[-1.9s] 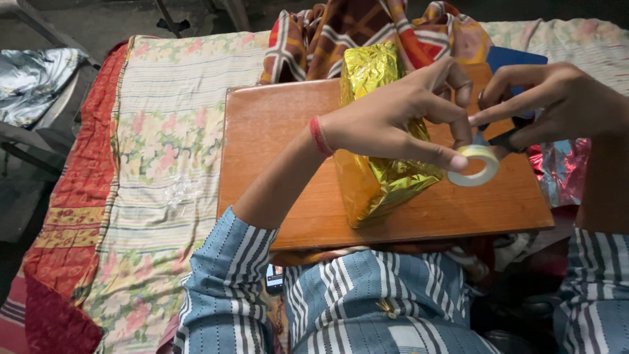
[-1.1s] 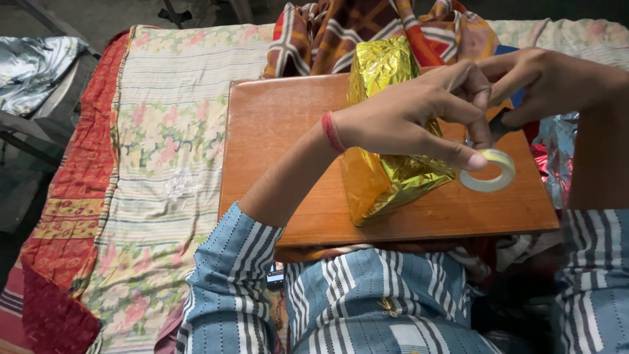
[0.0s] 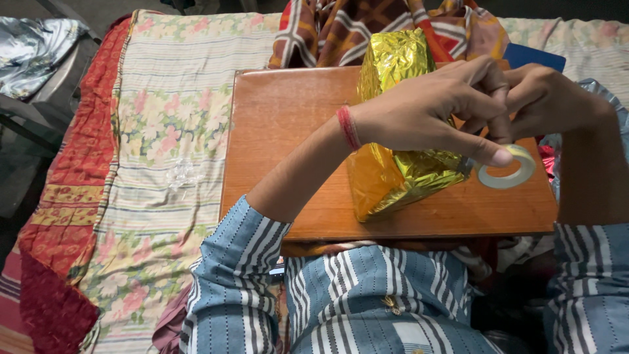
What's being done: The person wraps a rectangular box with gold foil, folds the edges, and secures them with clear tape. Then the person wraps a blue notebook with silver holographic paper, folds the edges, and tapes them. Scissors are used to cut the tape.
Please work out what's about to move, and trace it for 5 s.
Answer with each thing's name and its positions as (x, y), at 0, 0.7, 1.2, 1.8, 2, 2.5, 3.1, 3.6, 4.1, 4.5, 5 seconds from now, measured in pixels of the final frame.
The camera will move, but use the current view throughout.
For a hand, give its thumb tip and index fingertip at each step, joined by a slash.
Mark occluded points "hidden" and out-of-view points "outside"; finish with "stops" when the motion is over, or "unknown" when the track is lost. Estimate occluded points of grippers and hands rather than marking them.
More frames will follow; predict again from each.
gold foil-wrapped box: (403, 128) (403, 128) (403, 128) (415, 131) (429, 134) (442, 131) (407, 120) (374, 119) (376, 111) (378, 103) (378, 103)
roll of clear tape: (505, 166) (509, 166) (514, 155) (547, 134) (570, 133) (601, 132) (439, 53) (309, 96) (328, 62) (364, 68) (372, 77)
black-handled scissors: (476, 152) (476, 157) hidden hidden hidden hidden hidden hidden (449, 135) stops
left hand: (499, 167)/(497, 149) (499, 170)/(501, 148) (495, 160)/(503, 138) (540, 138)/(535, 113) (568, 133)/(557, 112) (602, 117)/(580, 114) (436, 61)/(429, 56) (301, 106)/(302, 107) (325, 64)/(318, 71) (342, 77)/(338, 64) (360, 95)/(354, 80)
right hand: (502, 142)/(492, 127) (499, 148)/(494, 135) (510, 167)/(493, 145) (473, 145)/(474, 136) (484, 148)/(488, 142) (557, 178)/(562, 154) (476, 163)/(479, 154) (430, 179)/(426, 149) (375, 91)/(372, 74) (369, 74)/(366, 47) (381, 83)/(374, 66)

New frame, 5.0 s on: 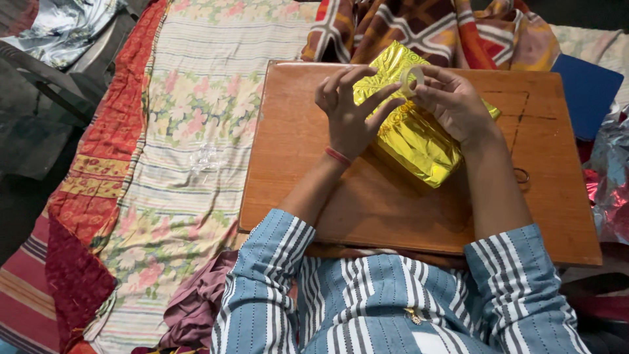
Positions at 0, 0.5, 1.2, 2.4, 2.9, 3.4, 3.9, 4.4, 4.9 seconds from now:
roll of clear tape: (413, 81) (410, 88) (413, 96) (385, 103) (399, 114) (396, 122) stops
left hand: (400, 101)/(396, 84) (393, 98)/(391, 95) (380, 92)/(377, 87) (360, 93)/(360, 67) (340, 80)/(341, 73) (341, 84)/(339, 81) stops
right hand: (423, 88)/(416, 69) (418, 95)/(410, 74) (420, 100)/(411, 76) (387, 115)/(382, 96) (390, 115)/(383, 101) (380, 122)/(377, 108) (377, 122)/(377, 115) stops

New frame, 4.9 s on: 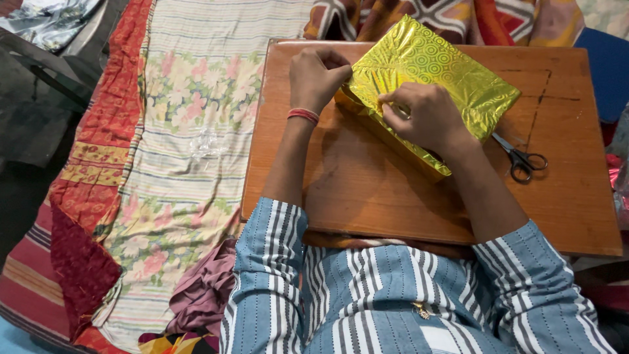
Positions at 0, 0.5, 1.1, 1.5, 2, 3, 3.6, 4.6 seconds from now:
roll of clear tape: (399, 110) (398, 110) (399, 111) (403, 107) (408, 110) (486, 166) (481, 170) (478, 170)
left hand: (347, 66)/(345, 65) (344, 65)/(345, 67) (336, 75)/(333, 61) (372, 75)/(362, 67) (383, 90)/(371, 83) (383, 89)/(372, 83) (383, 89)/(372, 86) (429, 173)/(439, 136)
right hand: (385, 108)/(383, 102) (385, 113)/(384, 107) (385, 116)/(380, 105) (390, 112)/(381, 94) (406, 116)/(409, 95) (475, 173)/(462, 153) (472, 176)/(460, 158) (469, 178)/(455, 158)

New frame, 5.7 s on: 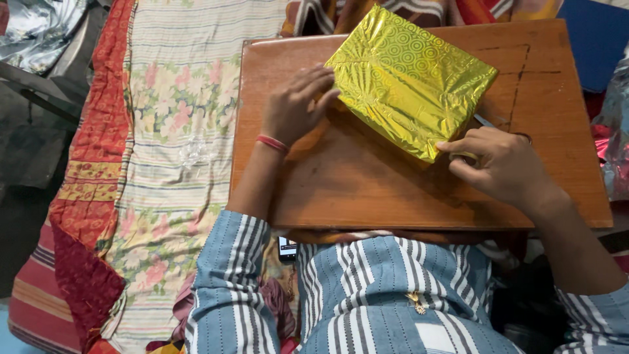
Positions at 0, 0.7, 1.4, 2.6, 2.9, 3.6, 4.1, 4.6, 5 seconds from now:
gold foil-wrapped box: (409, 84) (375, 107) (362, 110) stops
roll of clear tape: (464, 155) (471, 142) (475, 140) (472, 139) (474, 138) (484, 96) (484, 89) (485, 91) (496, 112)
black-handled scissors: (486, 123) (486, 123) (503, 142) (453, 180) (455, 174) (491, 157) (517, 145) stops
left hand: (338, 92)/(336, 78) (362, 129)/(347, 130) (470, 150)/(465, 148) (467, 150)/(461, 147) (469, 150)/(463, 147) (481, 97)/(484, 102) (477, 89)/(484, 90) (478, 92)/(483, 95) (483, 106)/(488, 108)
right hand: (452, 163)/(441, 147) (481, 149)/(484, 123) (500, 150)/(508, 139) (427, 201)/(438, 203) (426, 192)/(442, 204) (479, 179)/(492, 162) (462, 159)/(465, 140) (438, 162)/(439, 147) (480, 125)/(496, 96)

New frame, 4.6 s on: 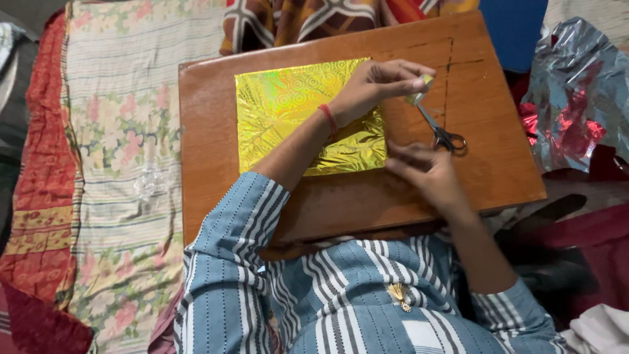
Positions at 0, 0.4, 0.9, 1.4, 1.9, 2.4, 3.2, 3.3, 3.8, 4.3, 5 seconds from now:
gold foil-wrapped box: (309, 119) (309, 119) (309, 119) (317, 117) (383, 79) (343, 129) (313, 154) (313, 154) (313, 154) (310, 131) (329, 114)
roll of clear tape: (420, 88) (431, 107) (457, 119) (462, 112) stops
left hand: (417, 89)/(422, 91) (424, 101)/(430, 102) (373, 168)/(349, 101) (268, 106)/(239, 80) (255, 17)/(291, 20) (298, 70)/(274, 42) (221, 62)/(193, 38) (246, 137)/(217, 118) (219, 116)/(205, 93) (226, 109)/(246, 82) (225, 102)/(245, 76)
right hand: (392, 159)/(392, 144) (424, 120)/(433, 90) (466, 112)/(478, 92) (381, 74)/(369, 82) (415, 139)/(414, 116) (401, 112)/(397, 74) (459, 62)/(464, 31) (433, 45)/(420, 31) (458, 59)/(413, 57) (424, 60)/(366, 53) (434, 52)/(376, 43)

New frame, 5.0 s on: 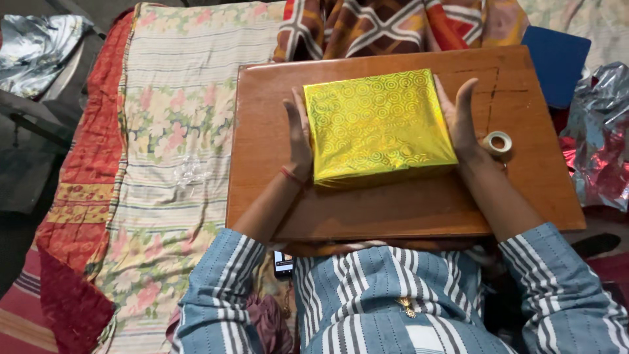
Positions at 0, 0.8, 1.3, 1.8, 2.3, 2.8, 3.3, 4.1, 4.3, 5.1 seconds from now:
gold foil-wrapped box: (379, 127) (372, 135) (368, 133) (401, 117) (458, 117) (517, 71) (525, 69) (504, 43) (498, 44) (529, 74)
blue notebook: (555, 66) (555, 66) (555, 66) (555, 66) (555, 66) hidden hidden (558, 81) (588, 65) outside
left hand: (282, 106)/(298, 88) (250, 116)/(278, 108) (297, 124)/(270, 120) (346, 131)/(336, 100) (395, 92)/(404, 82) (462, 51)/(461, 48) (488, 41)/(487, 44) (462, 34)/(463, 38) (468, 32)/(463, 40) (513, 69)/(484, 71)
right hand: (479, 86)/(422, 75) (481, 95)/(435, 89) (440, 110)/(445, 106) (465, 128)/(458, 105) (517, 139)/(499, 123) (576, 98)/(558, 89) (591, 92)/(563, 92) (545, 107)/(541, 107) (587, 102)/(581, 104) (627, 106)/(615, 110)

